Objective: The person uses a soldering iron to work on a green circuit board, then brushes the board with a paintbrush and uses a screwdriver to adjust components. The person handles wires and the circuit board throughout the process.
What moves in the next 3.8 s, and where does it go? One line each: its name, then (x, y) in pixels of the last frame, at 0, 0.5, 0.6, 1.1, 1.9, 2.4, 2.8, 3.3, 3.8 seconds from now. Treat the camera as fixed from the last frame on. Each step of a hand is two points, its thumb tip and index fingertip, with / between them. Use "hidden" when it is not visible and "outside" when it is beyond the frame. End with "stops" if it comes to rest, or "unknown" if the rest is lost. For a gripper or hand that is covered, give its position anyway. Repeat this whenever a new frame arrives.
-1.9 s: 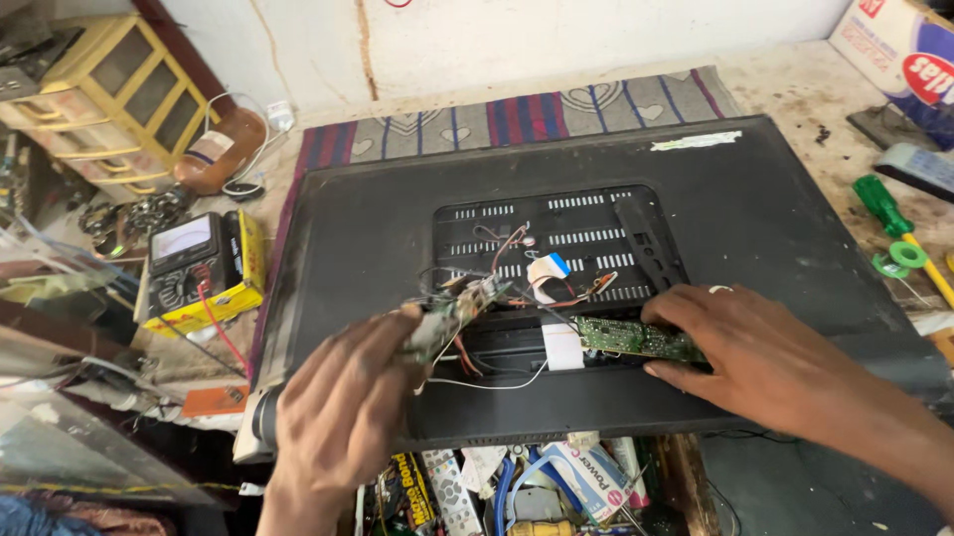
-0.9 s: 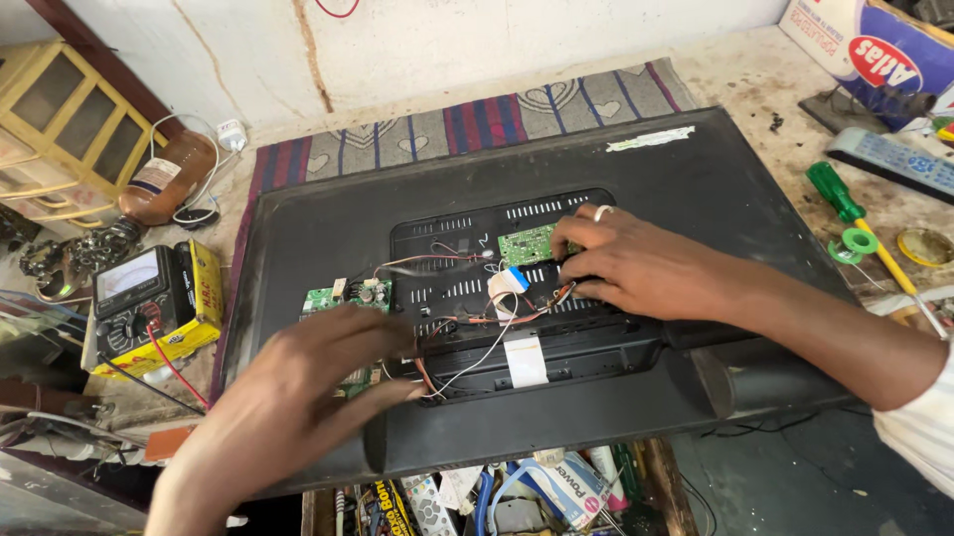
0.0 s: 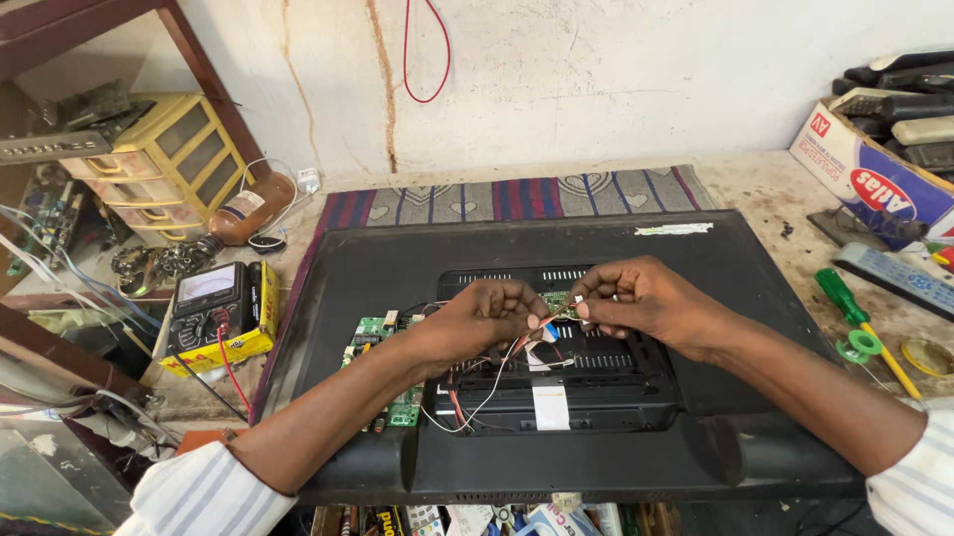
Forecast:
red and orange wire harness with white connector: (549, 319) (549, 317) (549, 318) (551, 319) (534, 306) (544, 312) (543, 321) (537, 305) (560, 331)
left hand: (537, 328)/(547, 323) (541, 325)/(543, 316) (537, 326)/(548, 300) (551, 314)/(546, 335) (534, 295)/(535, 313) (549, 336)/(538, 333) (555, 343)/(547, 347) (535, 328)/(529, 328) (401, 320)/(396, 292)
right hand: (579, 311)/(573, 313) (580, 314)/(572, 312) (577, 313)/(570, 311) (576, 319)/(566, 320) (608, 299)/(602, 264) (584, 339)/(607, 216) (554, 333)/(543, 293) (544, 308)/(528, 271) (590, 334)/(575, 299)

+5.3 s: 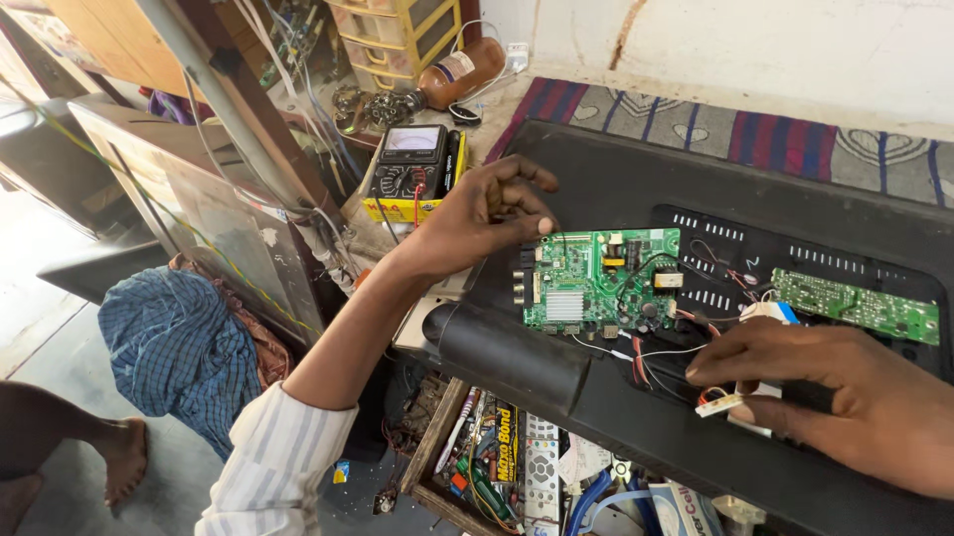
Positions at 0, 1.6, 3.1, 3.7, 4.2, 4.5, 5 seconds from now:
large green main circuit board: (601, 280) (623, 316) (629, 292) (624, 285) stops
red and orange wire harness with white connector: (710, 380) hidden (946, 480) stops
red-handled paintbrush: hidden hidden (714, 411) (668, 360) (676, 342) (699, 344) (669, 395)
left hand: (544, 228)/(552, 186) (575, 281)/(565, 254) (564, 256)/(566, 246) (570, 245)/(575, 237) (565, 240)/(571, 235) stops
right hand: (741, 414)/(701, 383) outside/(738, 501) (807, 419)/(803, 382) (760, 319)/(743, 302) (767, 302)/(752, 286) (790, 288)/(760, 274) (693, 389)/(715, 362)

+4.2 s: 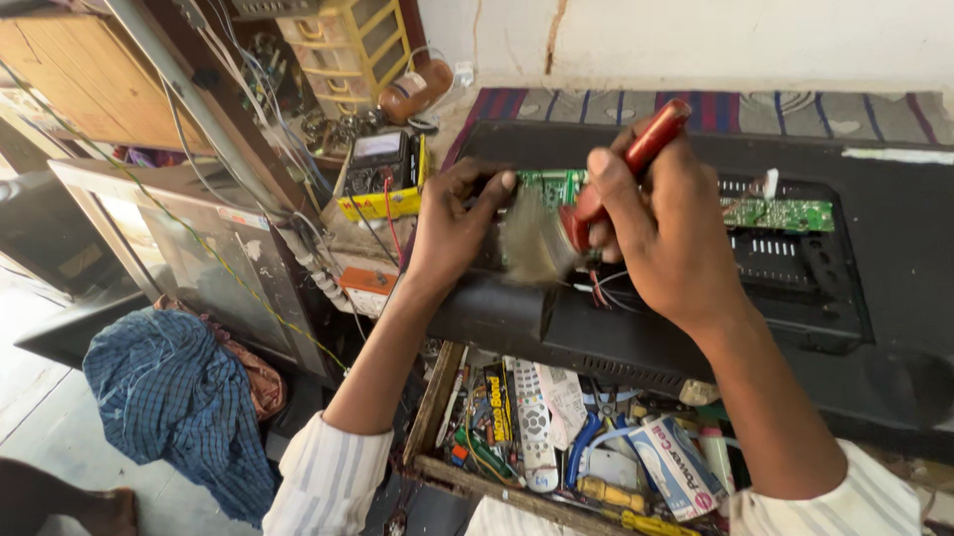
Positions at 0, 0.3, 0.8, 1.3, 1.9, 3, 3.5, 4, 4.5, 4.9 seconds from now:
large green main circuit board: (563, 208) (567, 211) (566, 211) (576, 226) (562, 210) (573, 215) (571, 212) (564, 228) (592, 257) (660, 304)
red-handled paintbrush: (592, 204) (610, 204) (586, 229) (653, 176) (585, 194) (799, 191) (656, 198) (640, 178) (725, 351) (857, 438)
left hand: (510, 178)/(516, 177) (512, 177)/(515, 177) (512, 174)/(517, 174) (511, 176)/(516, 174) (508, 180)/(513, 176) (511, 179)/(517, 170) (508, 179)/(513, 172) (506, 179)/(509, 173) (622, 203)/(607, 194) (612, 323)/(645, 227)
right hand: (639, 142)/(639, 152) (652, 129)/(644, 143) (596, 211)/(615, 200) (658, 149)/(662, 144) (621, 146)/(620, 157) (812, 179)/(822, 175) (704, 140)/(702, 144) (659, 180)/(631, 185) (684, 256)/(689, 247) (829, 354)/(824, 351)

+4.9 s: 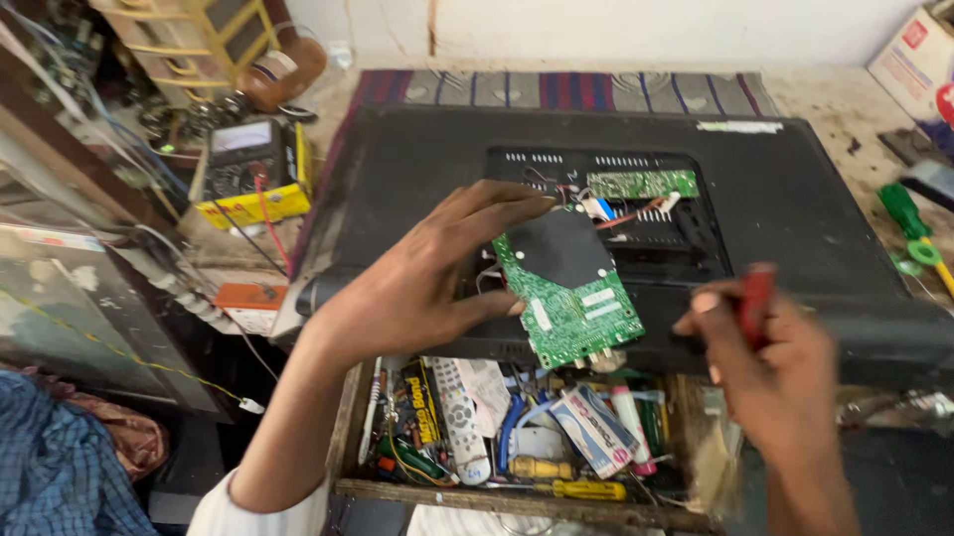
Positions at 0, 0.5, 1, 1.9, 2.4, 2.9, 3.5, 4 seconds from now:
large green main circuit board: (566, 286) (574, 296) (560, 265) (462, 277) (469, 285) (470, 284) (461, 315) (470, 309)
red-handled paintbrush: (738, 380) (645, 448) (632, 463) (598, 464) (604, 468) (607, 464) (595, 402) (597, 402)
left hand: (523, 312)/(544, 209) (539, 380)/(573, 232) (558, 368)/(649, 332) (483, 372)/(396, 321) (488, 369)/(402, 359) (490, 366)/(405, 358) (490, 371)/(402, 356) (492, 369)/(412, 344)
right hand: (710, 309)/(705, 306) (779, 403)/(733, 400) (605, 509)/(603, 479) (588, 506)/(566, 471) (582, 509)/(558, 482) (581, 504)/(557, 477) (606, 412)/(598, 405) (638, 453)/(627, 452)

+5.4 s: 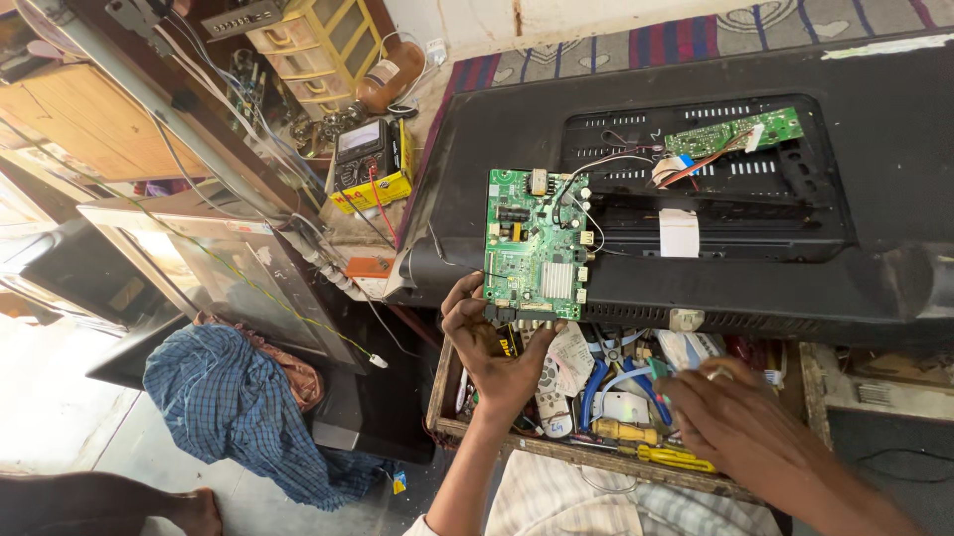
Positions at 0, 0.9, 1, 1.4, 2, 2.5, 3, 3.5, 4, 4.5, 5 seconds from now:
small red-handled screwdriver: hidden (598, 329) (596, 325) (586, 316) (590, 344) (593, 366) (592, 332) (596, 334) (615, 299) (581, 326) (576, 328)
blue and white Power Cell box: (689, 351) (691, 379) stops
right hand: (689, 427)/(667, 391) (600, 328)/(610, 317) (596, 326)/(605, 317) (582, 321)/(587, 307) (574, 373)/(566, 349) (571, 366)/(558, 352) (572, 331)/(572, 315) (576, 332)/(576, 317) (595, 305)/(589, 293) (565, 320)/(563, 306) (571, 321)/(561, 311)

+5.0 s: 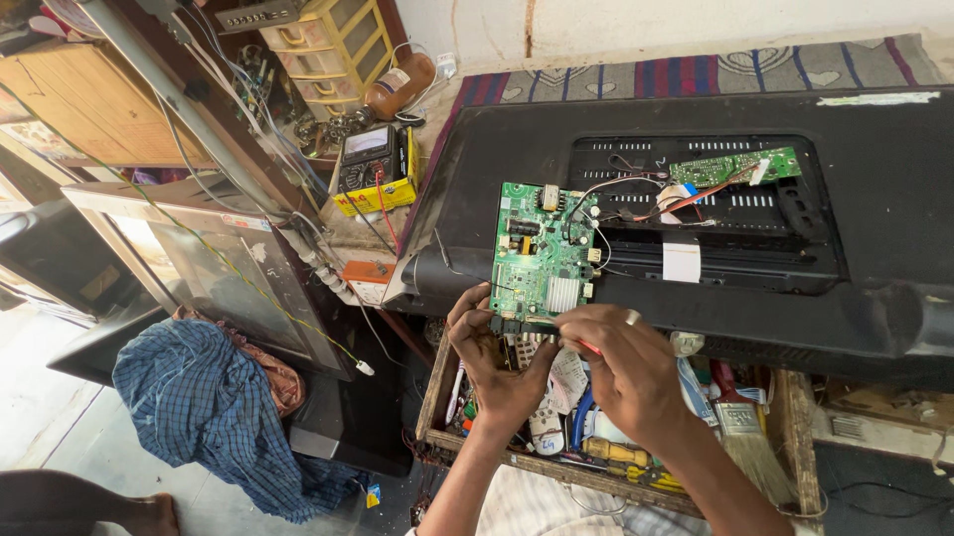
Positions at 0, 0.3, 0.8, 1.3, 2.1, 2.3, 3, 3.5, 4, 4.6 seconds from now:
small red-handled screwdriver: (583, 344) (570, 339) (567, 334) (571, 331) (562, 322) (571, 317) (563, 312) (570, 311) (563, 308) (567, 317)
right hand: (577, 337)/(569, 326) (568, 338)/(559, 324) (560, 333)/(551, 316) (557, 324)/(560, 316) (549, 320)/(554, 312) (553, 315)/(557, 307) stops

